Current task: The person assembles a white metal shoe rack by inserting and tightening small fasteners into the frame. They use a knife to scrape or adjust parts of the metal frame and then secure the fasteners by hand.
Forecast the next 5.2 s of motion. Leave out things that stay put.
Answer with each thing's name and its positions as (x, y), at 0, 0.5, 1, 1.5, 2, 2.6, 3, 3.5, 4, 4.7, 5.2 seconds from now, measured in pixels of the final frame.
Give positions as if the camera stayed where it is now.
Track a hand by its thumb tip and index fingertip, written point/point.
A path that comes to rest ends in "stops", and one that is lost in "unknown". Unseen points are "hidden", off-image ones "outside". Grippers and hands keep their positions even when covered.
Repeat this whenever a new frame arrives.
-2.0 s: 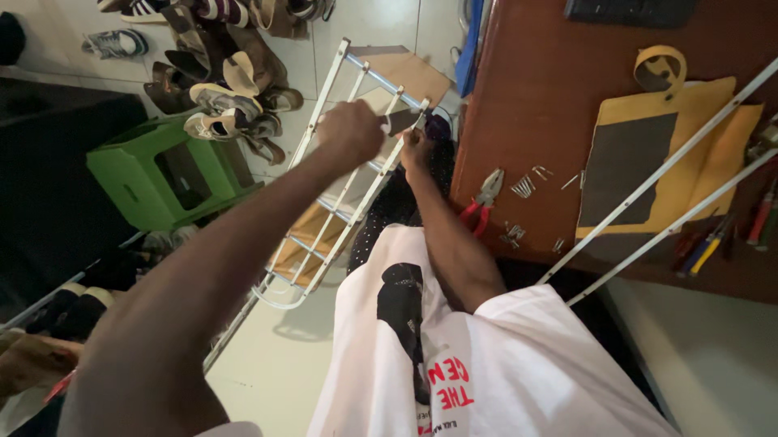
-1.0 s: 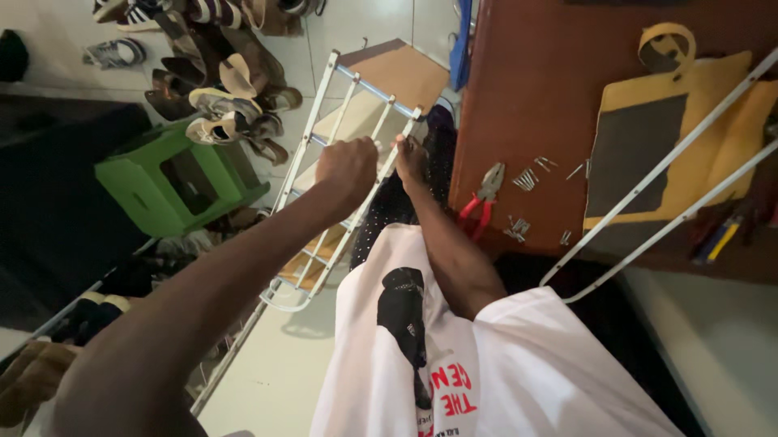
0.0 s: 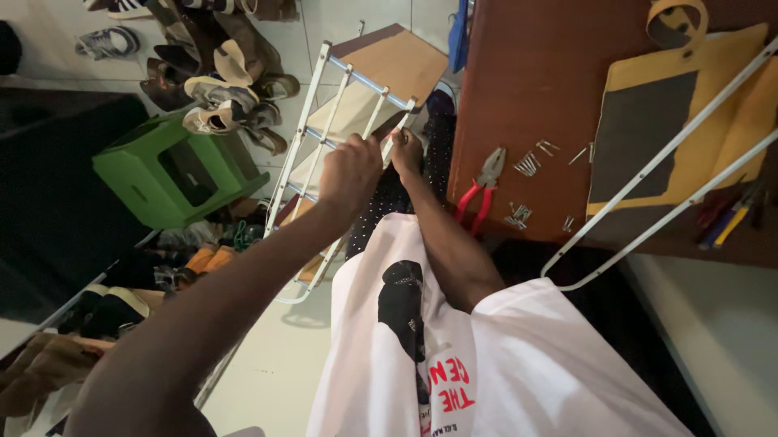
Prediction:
large kitchen knife: (379, 137) (378, 147) (386, 141) (378, 134) (374, 139) (376, 138) (378, 134) (385, 134) (387, 127) (379, 143) (333, 142)
white metal shoe rack: (333, 174) (333, 172) (336, 177) (333, 178) (333, 175) (334, 178) (335, 177) (335, 174) (336, 174) (322, 171) (321, 187)
left hand: (363, 162)/(360, 155) (369, 161)/(357, 154) (370, 160)/(363, 155) (362, 148)/(355, 138) (354, 183)/(350, 182) (367, 166)/(363, 157) (373, 146)/(354, 142) (374, 155)/(366, 143) (370, 145)/(368, 138) (369, 152)/(353, 159) (339, 204)/(339, 201)
right hand: (393, 127)/(393, 133) (395, 126)/(396, 132) (392, 128)/(391, 136) (393, 132)/(395, 132) (395, 130)/(396, 134) (397, 130)/(398, 133) (394, 125)/(399, 130) (399, 125)/(399, 132) (398, 121)/(400, 127) (405, 109)/(404, 115) (415, 95)/(421, 103)

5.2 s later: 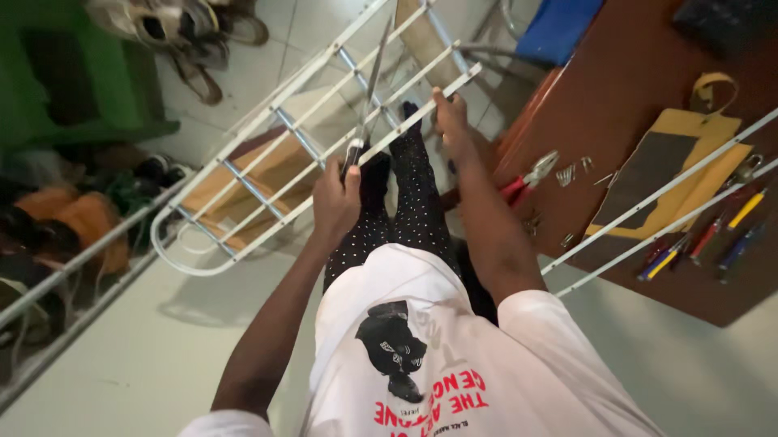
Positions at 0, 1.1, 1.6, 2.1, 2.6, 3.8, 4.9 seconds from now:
large kitchen knife: (370, 97) (450, 42) (453, 71) (489, 20) (474, 3) outside outside
white metal shoe rack: (310, 143) (261, 122) (261, 122) (267, 122) (285, 130) (289, 130) (302, 136)
small dark screwdriver: hidden hidden hidden (418, 66) (434, 66) (436, 65) (456, 66)
left hand: (355, 167)/(348, 165) (370, 125)/(386, 112) (424, 127)/(457, 136) (412, 46)/(400, 32) (423, 50)/(415, 40) (424, 53)/(416, 42) (442, 48)/(434, 50)
right hand: (435, 85)/(434, 95) (418, 120)/(417, 110) (428, 155)/(428, 138) (510, 69)/(537, 30) (510, 10)/outside outside outside

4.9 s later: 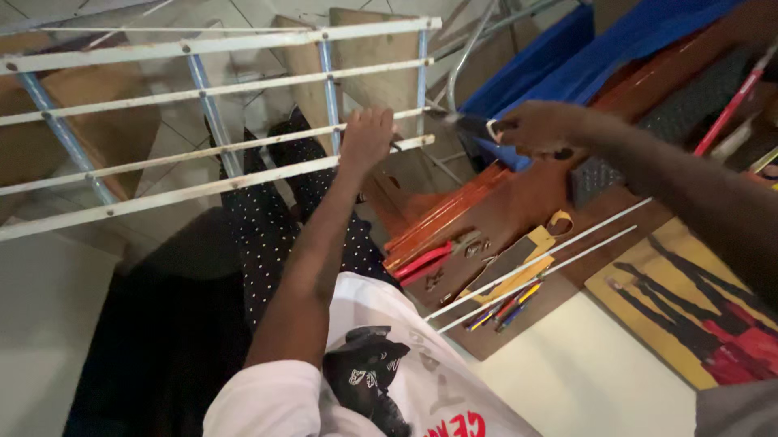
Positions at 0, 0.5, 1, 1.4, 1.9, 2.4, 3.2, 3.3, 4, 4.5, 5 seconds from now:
large kitchen knife: (477, 126) (460, 134) (483, 129) (477, 121) (485, 135) (471, 128) (474, 128) (477, 123) (469, 121) (478, 121) (481, 129)
right hand: (498, 136)/(504, 145) (494, 161)/(484, 133) (511, 132)/(516, 157) (492, 130)/(523, 149) (497, 150)/(512, 155) (483, 156)/(504, 141) (498, 139)/(508, 145) (501, 135)/(507, 135) (495, 139)/(502, 133) (503, 140)/(516, 141) (508, 138)/(518, 142)

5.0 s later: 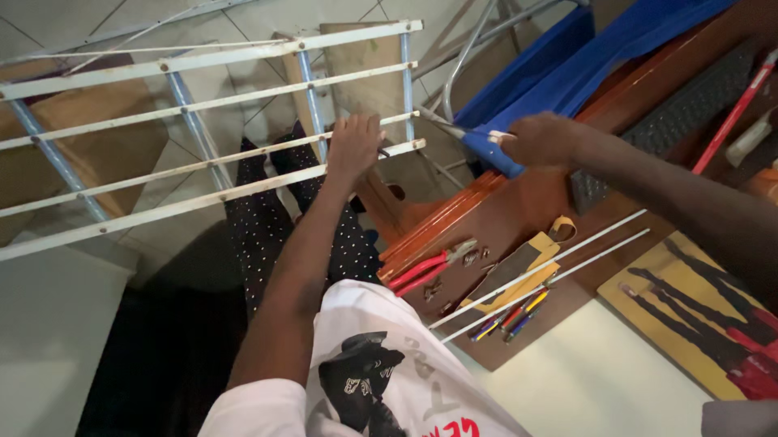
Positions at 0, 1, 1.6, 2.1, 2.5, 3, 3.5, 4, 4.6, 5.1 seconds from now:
large kitchen knife: (477, 134) (464, 129) (474, 118) (467, 133) (466, 123) (461, 129) (488, 101) (492, 89) (484, 100) (481, 91)
small dark screwdriver: (384, 153) (382, 152) (380, 151) (378, 152) (379, 152) (384, 152) (387, 149) (404, 81) stops
left hand: (384, 133)/(373, 121) (383, 134)/(373, 122) (381, 134)/(372, 121) (380, 133)/(370, 121) (381, 133)/(372, 120) (383, 133)/(373, 123) (387, 129)/(378, 113) (401, 64)/(388, 62) stops
right hand: (504, 141)/(515, 145) (494, 146)/(506, 150) (490, 138)/(520, 134) (501, 155)/(505, 136) (508, 142)/(502, 122) (497, 146)/(497, 127) (527, 139)/(548, 119) (514, 116)/(536, 116) (501, 123)/(523, 123) (498, 108)/(515, 124)

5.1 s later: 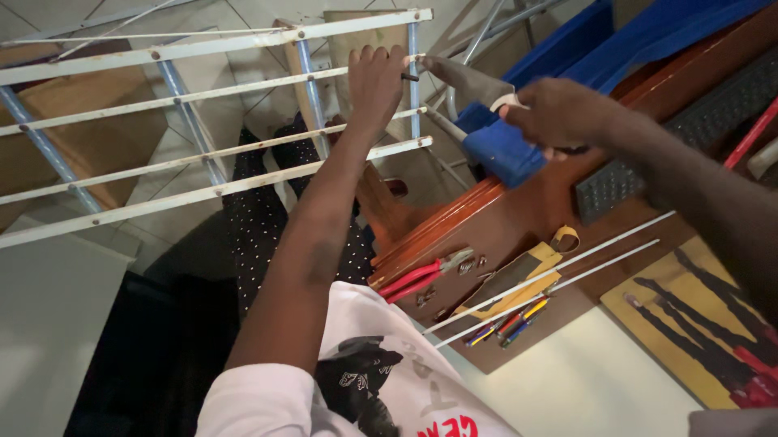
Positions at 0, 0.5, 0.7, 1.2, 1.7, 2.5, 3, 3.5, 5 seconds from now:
large kitchen knife: (487, 92) (488, 74) (492, 75) (480, 69) (484, 65) (486, 72) (480, 70) (481, 66) (501, 46)
left hand: (404, 61)/(396, 62) (404, 61)/(398, 60) (405, 59)/(399, 60) (405, 59)/(399, 61) (403, 60)/(396, 61) (395, 66)/(392, 67) (398, 65)/(394, 66) (394, 67)/(391, 65) (403, 46)/(388, 8)
right hand: (504, 111)/(521, 128) (521, 93)/(530, 90) (525, 84)/(529, 73) (515, 80)/(532, 72) (508, 77)/(548, 71) (517, 81)/(541, 65) (510, 78)/(528, 54) (512, 87)/(552, 75) (531, 76)/(558, 77)

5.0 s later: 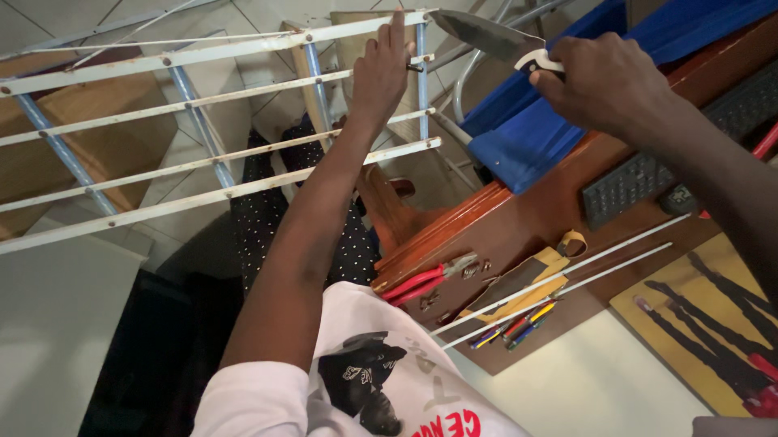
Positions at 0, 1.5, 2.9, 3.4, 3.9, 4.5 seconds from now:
left hand: (411, 46)/(396, 9) (411, 46)/(397, 7) (407, 57)/(425, 10) stops
right hand: (538, 76)/(565, 76) (542, 75)/(567, 66) stops

